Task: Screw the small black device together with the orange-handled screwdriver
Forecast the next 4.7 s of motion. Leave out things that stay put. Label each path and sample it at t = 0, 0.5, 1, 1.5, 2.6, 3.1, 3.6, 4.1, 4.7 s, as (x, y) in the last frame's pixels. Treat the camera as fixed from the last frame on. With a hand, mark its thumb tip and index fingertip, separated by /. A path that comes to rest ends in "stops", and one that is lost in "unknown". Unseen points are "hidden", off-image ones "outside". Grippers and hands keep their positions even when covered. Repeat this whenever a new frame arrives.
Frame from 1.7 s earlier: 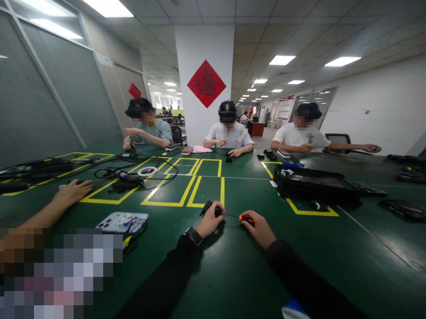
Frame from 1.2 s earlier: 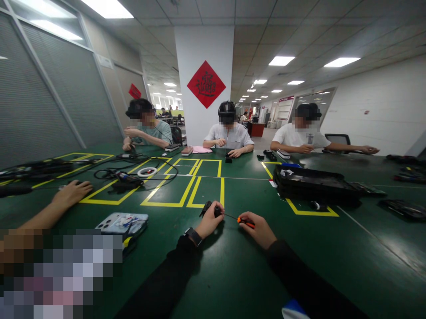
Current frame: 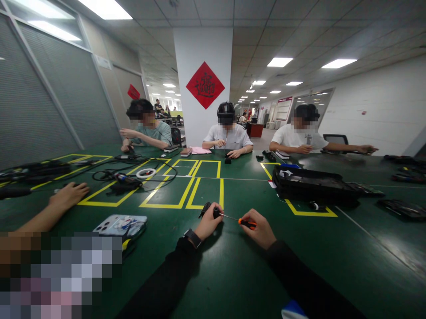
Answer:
left hand: (221, 217)/(223, 212) (222, 216)/(222, 212) (223, 213)/(223, 212) (223, 211)/(223, 211) (224, 215)/(223, 212) (222, 217)/(224, 212) (224, 215)/(223, 212) (228, 223)/(227, 215) (223, 210)/(223, 205)

